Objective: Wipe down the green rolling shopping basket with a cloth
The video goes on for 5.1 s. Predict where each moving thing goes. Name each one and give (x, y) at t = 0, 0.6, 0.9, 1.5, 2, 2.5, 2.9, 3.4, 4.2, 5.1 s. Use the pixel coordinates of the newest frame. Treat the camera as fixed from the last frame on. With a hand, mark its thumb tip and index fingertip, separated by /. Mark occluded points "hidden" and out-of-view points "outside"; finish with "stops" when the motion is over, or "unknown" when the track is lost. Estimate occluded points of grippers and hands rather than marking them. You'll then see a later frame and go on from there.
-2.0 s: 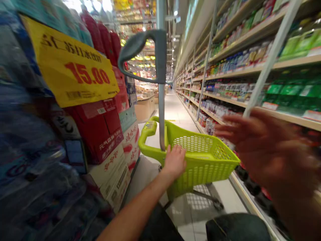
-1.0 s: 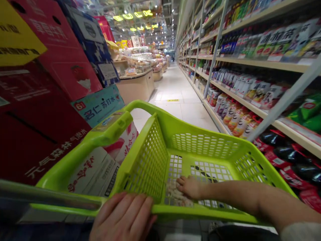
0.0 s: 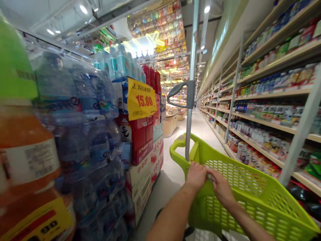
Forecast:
green rolling shopping basket: (236, 194) (245, 203) (245, 203) (237, 187) (241, 186) (238, 191) (232, 188) (234, 185) (234, 186) (232, 181)
whitish cloth: (210, 176) (222, 181) (226, 173) (213, 174) (205, 173) (192, 162) (201, 168) (204, 171) (221, 178) (229, 182)
left hand: (208, 178)/(205, 174) (221, 176)/(221, 172) (224, 171)/(228, 171) (204, 170)/(203, 171) (200, 174)/(205, 169) (190, 166)/(190, 158) (185, 164)/(187, 157) (198, 174)/(202, 164) (203, 179)/(204, 167) (219, 190)/(220, 177)
right hand: (217, 184)/(208, 174) (229, 178)/(225, 172) (227, 180)/(226, 168) (223, 185)/(214, 173) (209, 181)/(204, 167) (199, 169)/(193, 157) (210, 177)/(203, 165) (216, 183)/(207, 170) (227, 188)/(219, 174) (245, 196)/(234, 181)

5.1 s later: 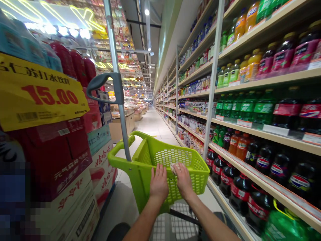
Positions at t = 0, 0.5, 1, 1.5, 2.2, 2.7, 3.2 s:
whitish cloth: (174, 168) (191, 168) (183, 167) (184, 166) (153, 161) (149, 164) (155, 162)
left hand: (164, 181)/(165, 167) (163, 183)/(164, 166) (153, 179)/(153, 163) (152, 178)/(152, 162) (140, 174)/(142, 159) (140, 177)/(141, 161) (139, 177)/(142, 160)
right hand: (184, 175)/(177, 166) (201, 176)/(194, 167) (190, 174)/(182, 165) (186, 171)/(180, 163) (159, 166)/(154, 159) (157, 169)/(151, 160) (162, 168)/(156, 160)

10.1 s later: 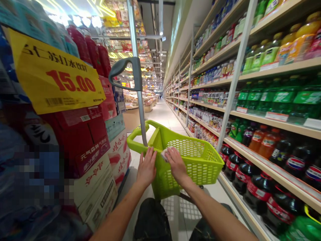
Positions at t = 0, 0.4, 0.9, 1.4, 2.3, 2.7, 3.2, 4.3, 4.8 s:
whitish cloth: (165, 155) (184, 156) (206, 166) (220, 176) (193, 167) (182, 170) (164, 158) (148, 162) (180, 155)
left hand: (152, 167)/(156, 152) (168, 168)/(172, 156) (180, 171)/(183, 159) (184, 172)/(187, 160) (173, 171)/(176, 157) (166, 177)/(170, 163) (155, 178)/(158, 162) (137, 175)/(139, 159) (159, 163)/(161, 150)
right hand: (170, 165)/(164, 159) (189, 167)/(183, 160) (211, 174)/(205, 166) (227, 179)/(218, 168) (199, 172)/(192, 165) (188, 173)/(181, 167) (173, 168)/(166, 161) (152, 165)/(147, 160) (184, 160)/(178, 153)

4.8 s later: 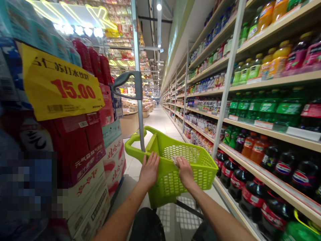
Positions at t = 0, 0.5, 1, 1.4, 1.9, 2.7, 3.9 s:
whitish cloth: (177, 161) (183, 163) (206, 165) (210, 166) (205, 166) (195, 165) (174, 163)
left hand: (156, 169)/(159, 156) (165, 172)/(167, 159) (165, 176)/(167, 159) (165, 177)/(168, 160) (159, 169)/(159, 155) (161, 172)/(161, 156) (161, 173)/(161, 157)
right hand: (181, 166)/(175, 159) (190, 169)/(185, 161) (210, 171)/(203, 163) (212, 172)/(205, 165) (208, 171)/(201, 164) (199, 172)/(192, 163) (183, 170)/(176, 161)

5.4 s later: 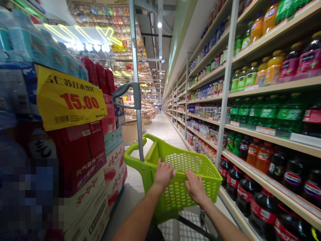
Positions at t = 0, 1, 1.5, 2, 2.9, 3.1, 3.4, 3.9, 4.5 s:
whitish cloth: (173, 173) (172, 176) (168, 171) (172, 172) (166, 169) (174, 171) (162, 175) (180, 173) (196, 175)
left hand: (171, 171)/(171, 171) (166, 175)/(171, 169) (164, 171)/(168, 167) (165, 172)/(170, 165) (162, 171)/(165, 162) (169, 174)/(172, 165) (153, 176)/(156, 164) (156, 180)/(158, 164) (157, 180)/(159, 164)
right hand: (186, 181)/(184, 170) (191, 190)/(185, 173) (192, 190)/(185, 173) (192, 190)/(185, 173) (190, 189)/(184, 173) (181, 184)/(178, 167) (161, 177)/(161, 165) (184, 177)/(178, 169) (200, 180)/(194, 172)

